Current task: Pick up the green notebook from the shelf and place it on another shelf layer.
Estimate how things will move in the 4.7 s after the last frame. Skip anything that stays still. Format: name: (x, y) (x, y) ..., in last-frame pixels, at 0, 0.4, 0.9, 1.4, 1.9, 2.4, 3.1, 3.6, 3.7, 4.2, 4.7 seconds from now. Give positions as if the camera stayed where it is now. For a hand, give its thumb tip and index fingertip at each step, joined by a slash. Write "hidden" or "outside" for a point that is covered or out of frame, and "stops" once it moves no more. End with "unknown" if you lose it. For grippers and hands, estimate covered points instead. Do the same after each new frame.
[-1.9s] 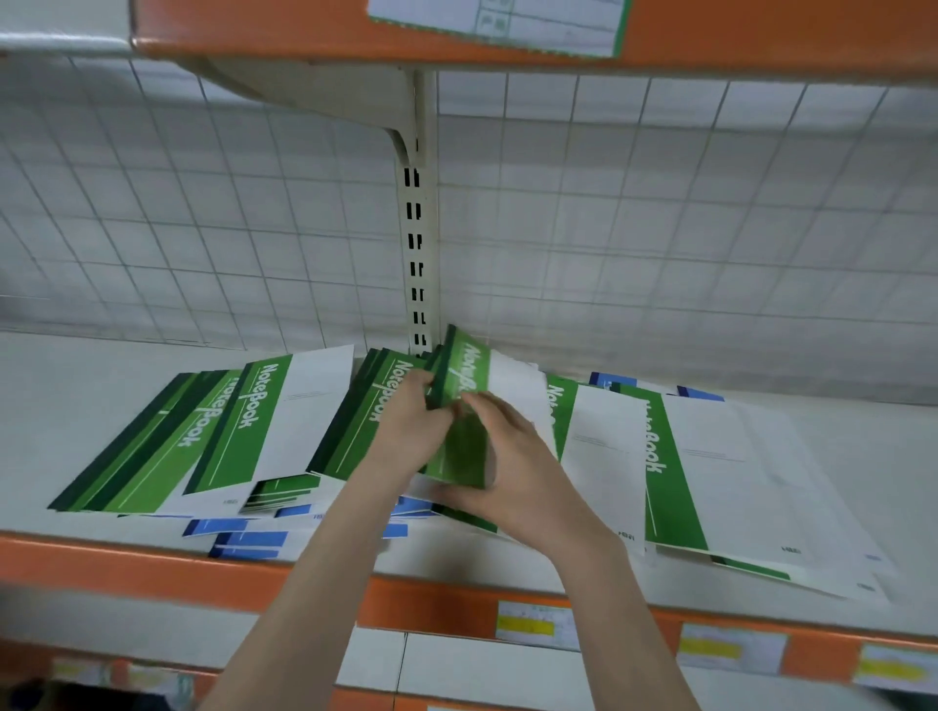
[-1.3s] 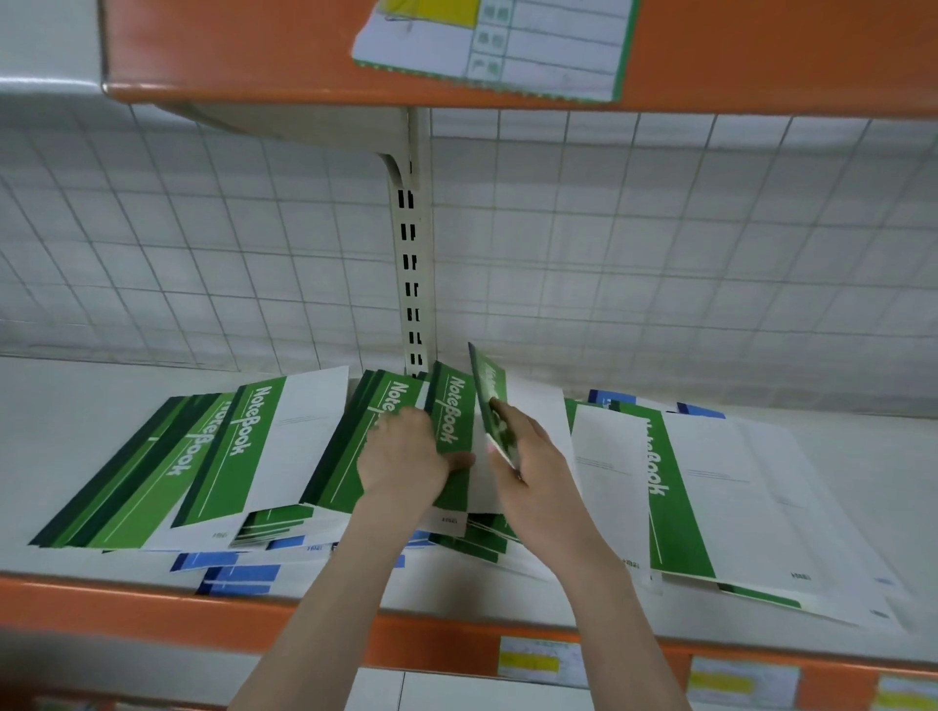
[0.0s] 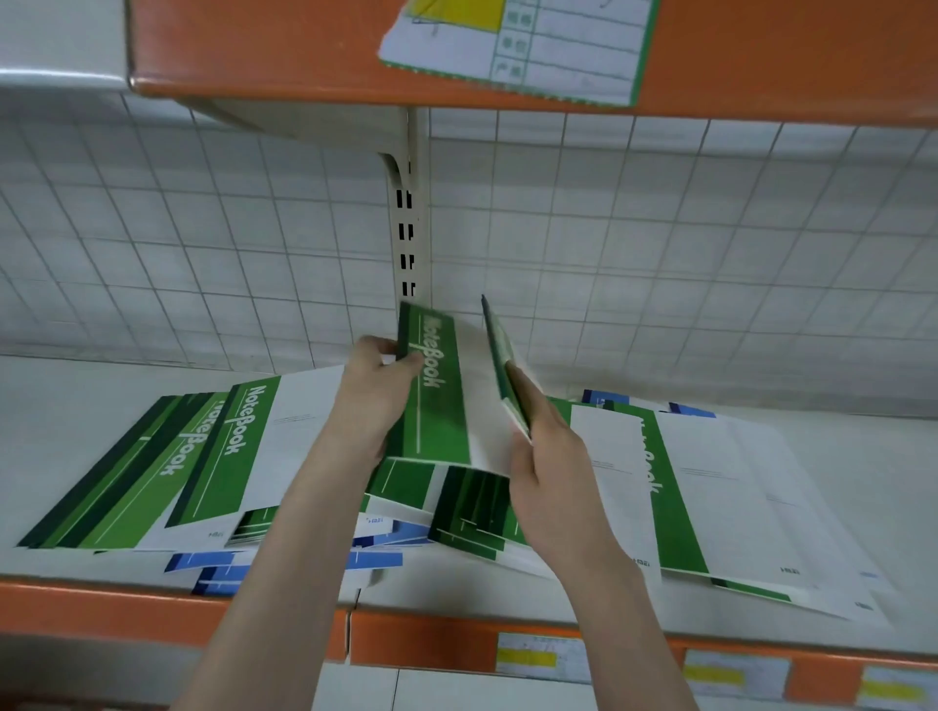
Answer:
green and white notebook stack: (457, 388) (464, 440) (434, 445) (447, 449) (485, 451) (538, 444) (522, 448) (523, 398) (518, 397) (523, 417) (751, 515)
left hand: (414, 352)/(404, 347) (437, 425)/(438, 410) (393, 425)/(387, 408) (414, 424)/(413, 402) (458, 424)/(432, 398) (506, 417)/(490, 395) (490, 408)/(485, 386) (519, 358)/(491, 322) (509, 380)/(490, 352) (524, 423)/(504, 414) (687, 461)/(696, 441)
right hand: (511, 431)/(499, 358) (445, 478)/(456, 424) (493, 537)/(519, 439) (546, 417)/(537, 409) (537, 436)/(526, 415) (637, 476)/(649, 461) (563, 419)/(581, 382) (565, 368)/(566, 345) (557, 390)/(550, 369) (570, 422)/(563, 437) (830, 545)/(803, 573)

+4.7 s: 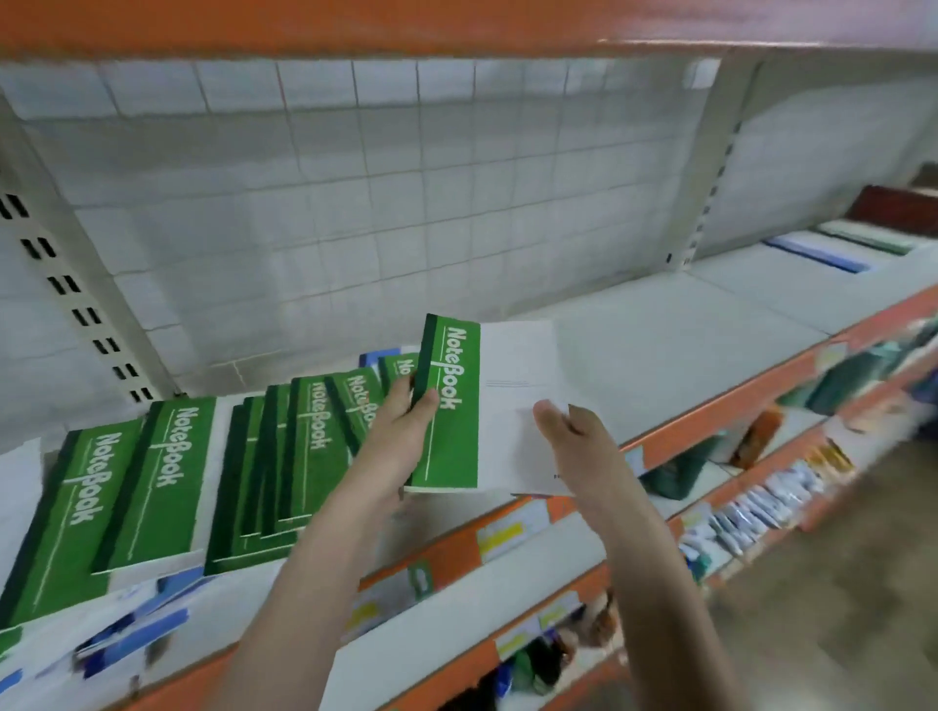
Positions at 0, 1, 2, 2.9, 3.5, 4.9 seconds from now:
green and white notebook stack: (491, 406) outside outside outside outside outside
left hand: (434, 385)/(439, 365) outside outside outside outside (937, 236)/outside
right hand: (541, 403)/(534, 431) outside outside outside outside outside

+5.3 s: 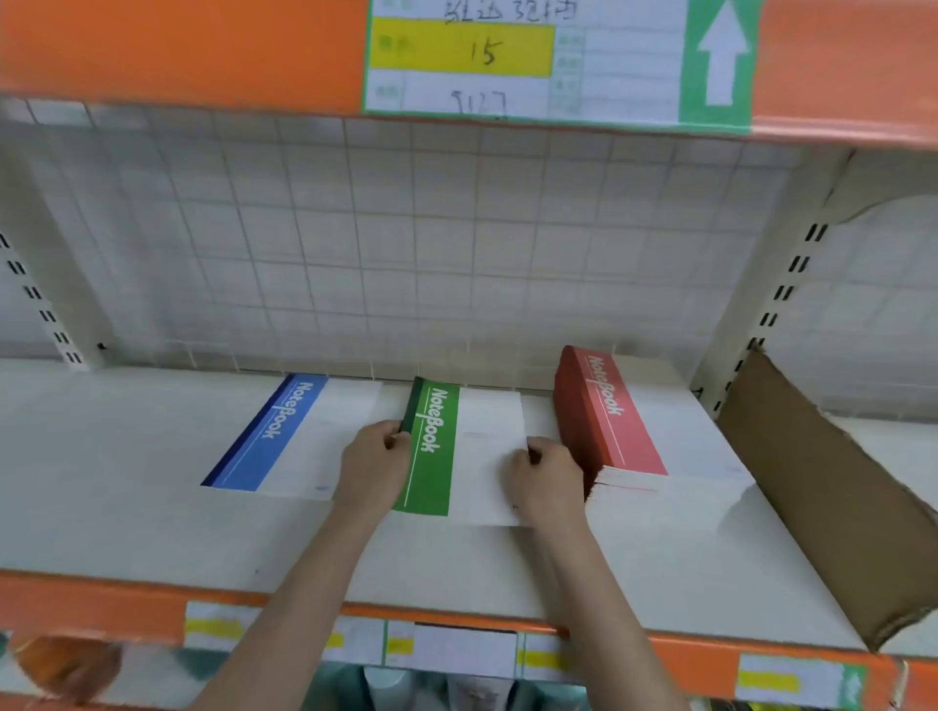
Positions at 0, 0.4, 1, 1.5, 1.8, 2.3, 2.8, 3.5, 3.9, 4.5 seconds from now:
left hand: (399, 434)/(424, 442) (398, 422)/(411, 439) (424, 421)/(402, 440) (443, 512)/(434, 423) (427, 505)/(433, 417) (438, 478)/(418, 422) (249, 526)/(245, 497) outside unknown
right hand: (529, 457)/(520, 472) (514, 436)/(514, 447) (459, 467)/(512, 418) (462, 508)/(509, 410) (465, 507)/(506, 424) (458, 461)/(501, 412) (347, 520)/(342, 484) outside outside outside

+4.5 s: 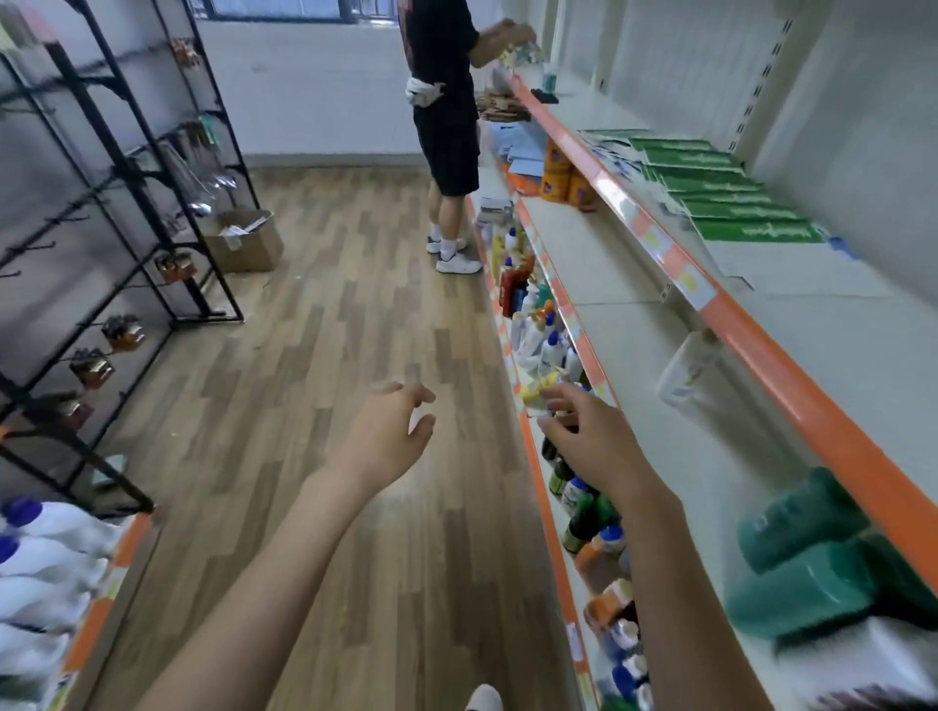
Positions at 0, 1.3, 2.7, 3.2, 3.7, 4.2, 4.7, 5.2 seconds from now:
green and white notebook stack: (769, 249) (769, 249) (781, 280) (737, 235) (740, 202) (720, 215) (708, 212) (705, 208)
left hand: (429, 410)/(429, 390) (470, 175)/(477, 174) (725, 181)/(738, 187) (739, 163)/(734, 186) (712, 147)/(727, 138) (726, 138)/(717, 155) (695, 145)/(697, 154) (695, 150)/(699, 148)
right hand: (540, 410)/(538, 391) (517, 181)/(515, 172) (734, 216)/(742, 225) (721, 160)/(721, 166) (728, 193)/(743, 197) (709, 142)/(731, 137) (719, 186)/(733, 188) (709, 149)/(726, 142)

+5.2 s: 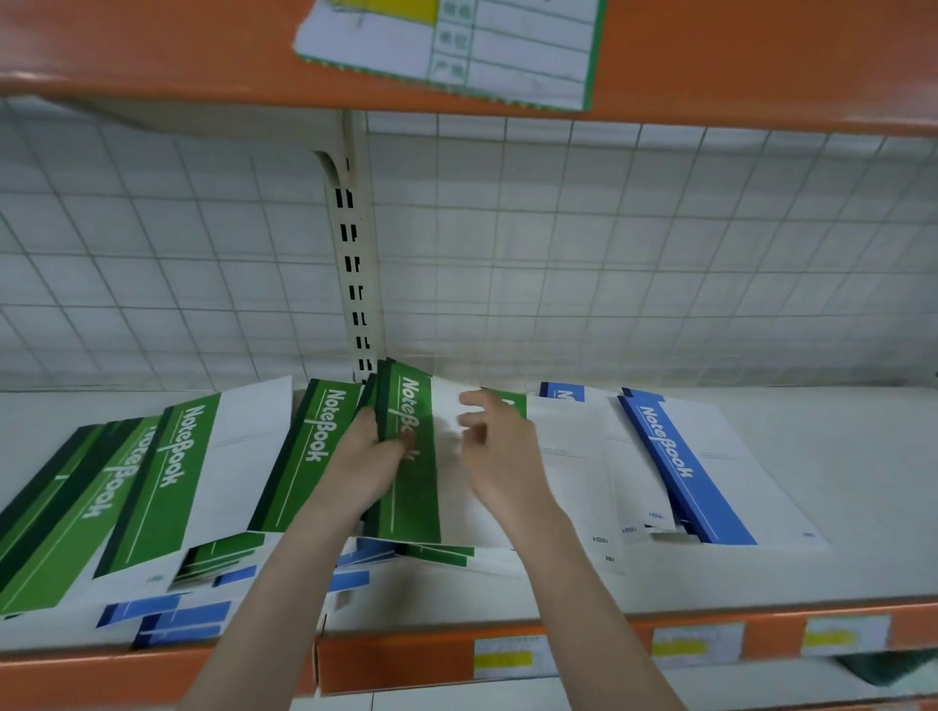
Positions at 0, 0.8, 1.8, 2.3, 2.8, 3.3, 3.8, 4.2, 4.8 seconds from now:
green and white notebook stack: (444, 459) (391, 463) (361, 464) (358, 468) (384, 446) (426, 372) (474, 396) (495, 401) (495, 399)
left hand: (410, 430)/(412, 425) (366, 423)/(371, 418) (345, 434)/(351, 424) (352, 397)/(354, 426) (371, 413)/(370, 397) (413, 402)/(387, 353) (486, 405)/(460, 373) (494, 376)/(475, 358) (490, 405)/(472, 391)
right hand: (476, 428)/(461, 394) (470, 414)/(474, 392) (454, 417)/(457, 400) (364, 424)/(375, 375) (379, 417)/(388, 373) (482, 374)/(500, 351) (494, 393)/(502, 371) (521, 378)/(522, 359) (542, 409)/(531, 382)

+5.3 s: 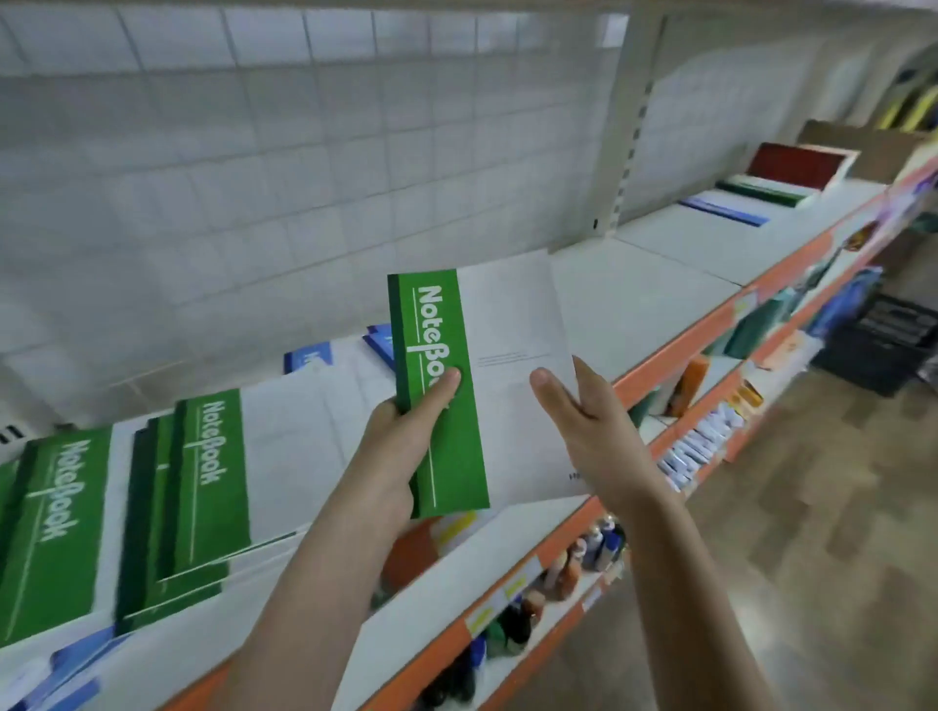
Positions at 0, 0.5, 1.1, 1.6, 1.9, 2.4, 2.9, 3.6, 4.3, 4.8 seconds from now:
green and white notebook stack: (487, 384) (918, 493) outside outside outside outside outside outside (878, 192) (847, 190)
left hand: (462, 367)/(462, 384) (845, 440)/(854, 412) outside outside outside outside outside outside (868, 188)/(856, 182) (837, 188)/(841, 194)
right hand: (536, 370)/(518, 357) outside outside outside outside outside outside outside (887, 177)/(877, 185) (845, 178)/(850, 187)

